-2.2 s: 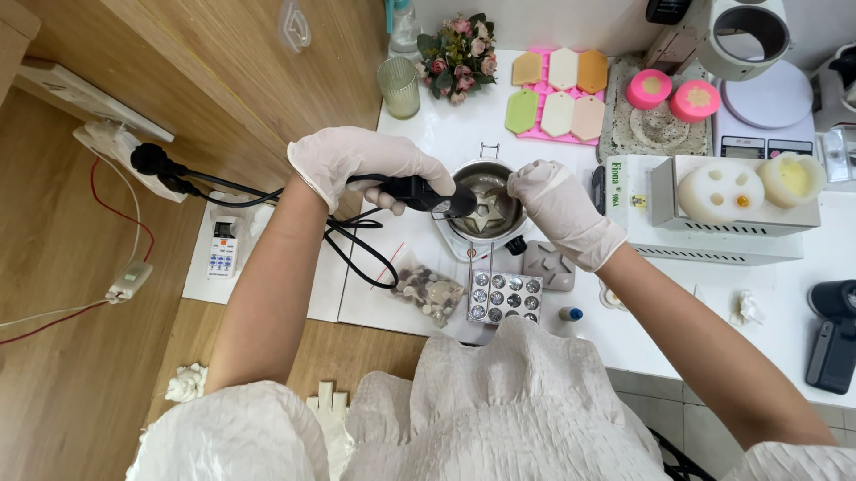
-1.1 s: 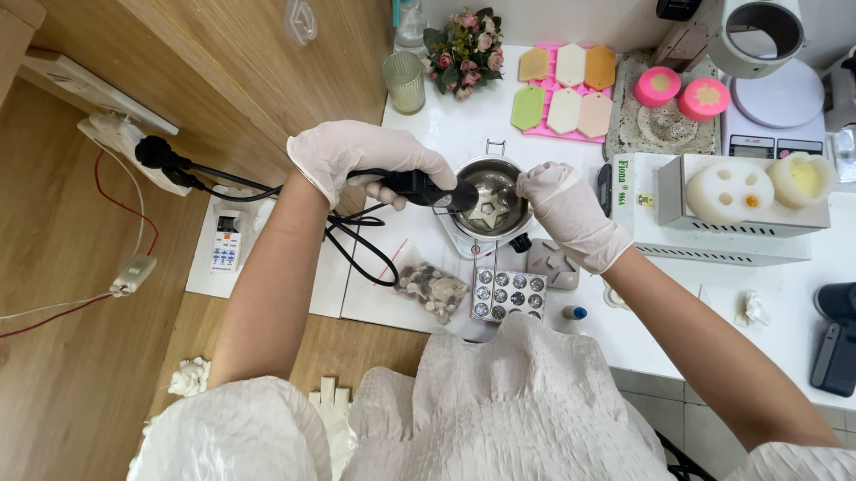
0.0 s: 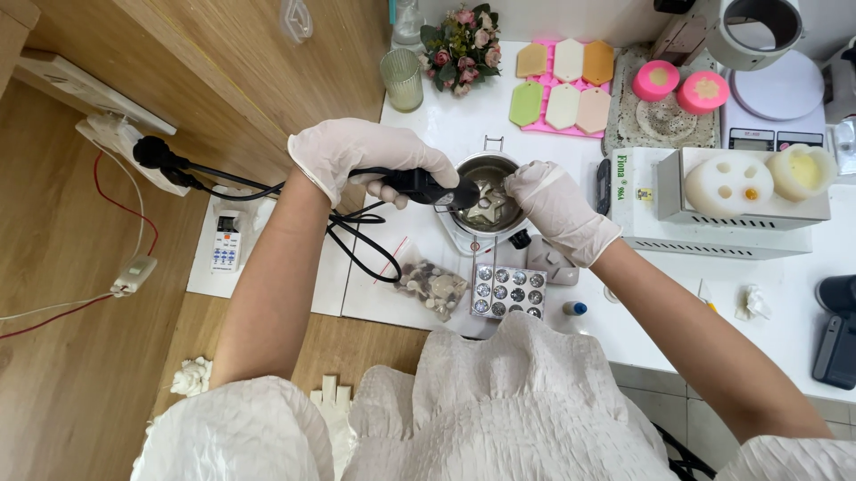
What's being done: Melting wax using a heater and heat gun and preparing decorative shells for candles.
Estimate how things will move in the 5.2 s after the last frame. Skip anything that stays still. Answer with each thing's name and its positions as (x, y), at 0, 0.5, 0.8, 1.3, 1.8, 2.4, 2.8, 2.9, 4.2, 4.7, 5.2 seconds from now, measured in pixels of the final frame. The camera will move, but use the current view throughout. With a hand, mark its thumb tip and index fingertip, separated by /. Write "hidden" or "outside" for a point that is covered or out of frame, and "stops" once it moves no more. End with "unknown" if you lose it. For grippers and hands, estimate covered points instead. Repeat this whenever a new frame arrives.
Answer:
gold stirring spoon: (498, 195) (528, 184) (526, 198) (511, 201) (507, 203) stops
right hand: (519, 194)/(514, 191) (547, 179)/(550, 181) (541, 192)/(548, 193) (533, 201)/(536, 200) (533, 205)/(529, 199) (530, 206)/(525, 202) (532, 208)/(525, 203) (535, 206)/(526, 201) (524, 207)/(522, 205) (520, 205)/(523, 202) (516, 206)/(524, 204)

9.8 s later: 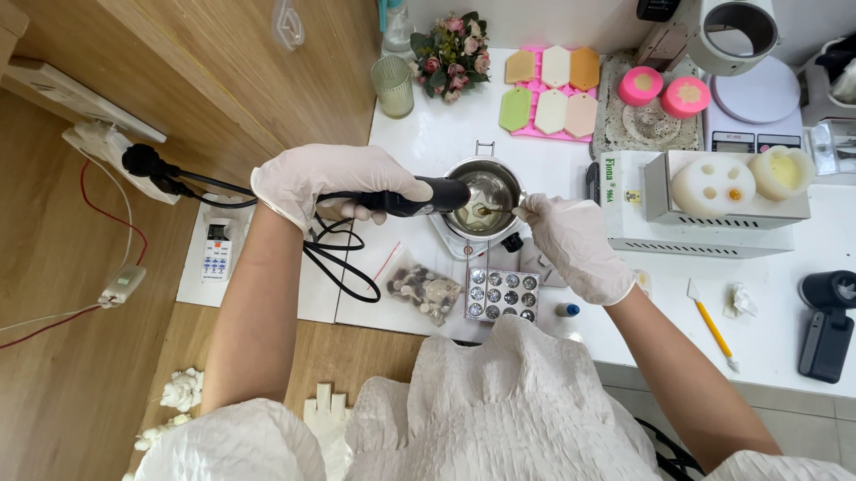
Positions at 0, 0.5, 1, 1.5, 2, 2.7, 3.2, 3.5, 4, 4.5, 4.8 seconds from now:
gold stirring spoon: (503, 210) (505, 209) (502, 211) (506, 194) (511, 190) (512, 199) (509, 199) (510, 197) (503, 199) (500, 194) (494, 195)
right hand: (521, 211)/(527, 208) (522, 210)/(530, 207) (519, 211)/(529, 208) (523, 196)/(530, 194) (526, 189)/(533, 190) (523, 197)/(532, 197) (518, 196)/(528, 199) (523, 196)/(532, 197) (516, 196)/(526, 197) (510, 197)/(519, 194) (506, 198)/(514, 194)

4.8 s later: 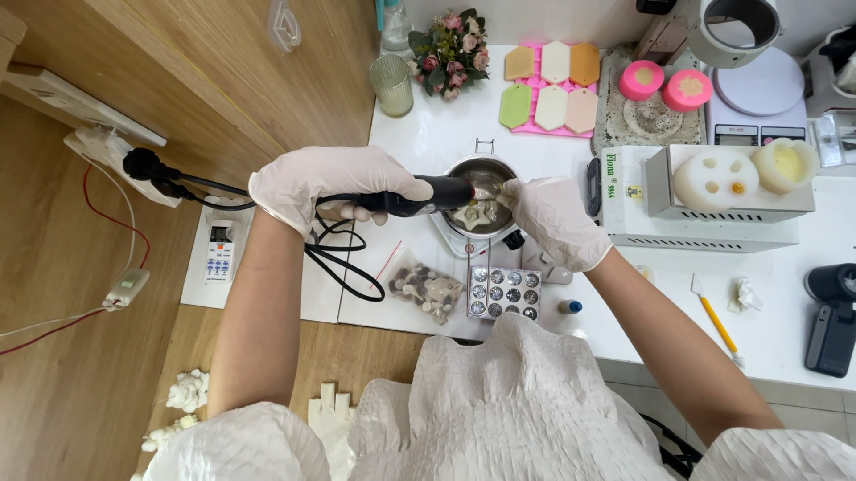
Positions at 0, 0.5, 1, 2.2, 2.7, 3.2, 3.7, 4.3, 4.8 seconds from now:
black heat gun with red nozzle: (411, 198) (412, 197) (412, 197) (406, 214) (399, 214) (328, 278) (328, 293) (319, 296) (319, 296)
gold stirring spoon: (492, 192) (495, 193) (496, 190) (529, 208) (532, 204) (492, 208) (491, 200) (499, 207) (494, 222)
left hand: (426, 193)/(402, 212) (427, 190)/(401, 211) (425, 191)/(400, 209) (389, 221)/(386, 234) (377, 243)/(405, 227) (328, 319)/(316, 271) (334, 350)/(308, 316) (439, 298)/(407, 277) (442, 306)/(424, 289)
right hand: (504, 195)/(512, 191) (503, 195)/(513, 193) (502, 193)/(513, 191) (554, 212)/(559, 210) (555, 208)/(560, 208) (505, 213)/(511, 211) (509, 206)/(517, 202) (515, 212)/(523, 210) (516, 217)/(523, 222)

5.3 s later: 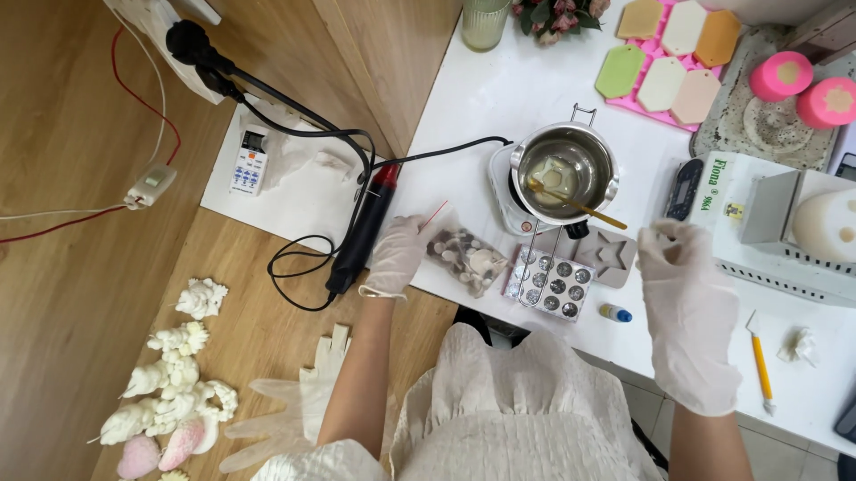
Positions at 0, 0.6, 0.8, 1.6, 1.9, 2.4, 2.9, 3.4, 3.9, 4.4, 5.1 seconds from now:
clear zip bag of seashells: (463, 254) (446, 274) (448, 279) (448, 295) (450, 296) (452, 298) (448, 306) (444, 306) (454, 303) (493, 297) (484, 312)
left hand: (435, 224)/(422, 216) (466, 295)/(460, 294) (455, 281)/(461, 286) (462, 301)/(463, 306) (460, 311)/(459, 309) (457, 305)/(463, 313) (429, 326)/(420, 332) (435, 326)/(431, 329) (375, 301)/(408, 301) (433, 301)/(449, 282) (444, 310)/(440, 287)
right hand: (631, 237)/(655, 234) (460, 298)/(467, 279) (466, 303)/(469, 283) (468, 311)/(466, 314) (473, 316)/(473, 309) (463, 306)/(464, 312) (469, 307)/(476, 296) (464, 307)/(455, 291) (485, 315)/(468, 297) (542, 305)/(526, 288) (501, 318)/(497, 277)

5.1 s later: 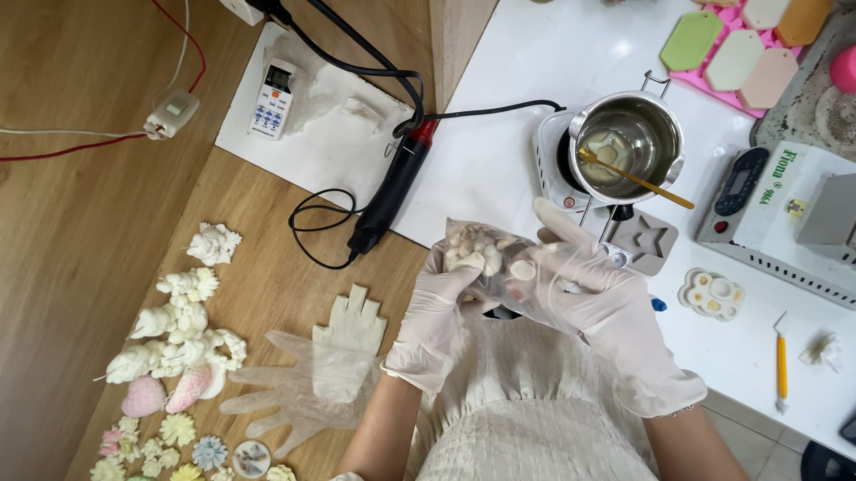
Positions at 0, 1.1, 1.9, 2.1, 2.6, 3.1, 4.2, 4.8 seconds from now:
clear zip bag of seashells: (506, 270) (509, 292) (493, 295) (494, 298) stops
left hand: (472, 265)/(469, 240) (456, 260)/(478, 252) (454, 268)/(472, 256) (456, 268)/(474, 253) (456, 263)/(473, 248) (460, 267)/(481, 251) stops
right hand: (537, 280)/(537, 236) (633, 281)/(619, 287) (668, 224)/(667, 228) (658, 220)/(657, 225) (665, 220)/(665, 220) (645, 223)/(662, 223) (656, 229)/(662, 229) (668, 229)/(658, 219)

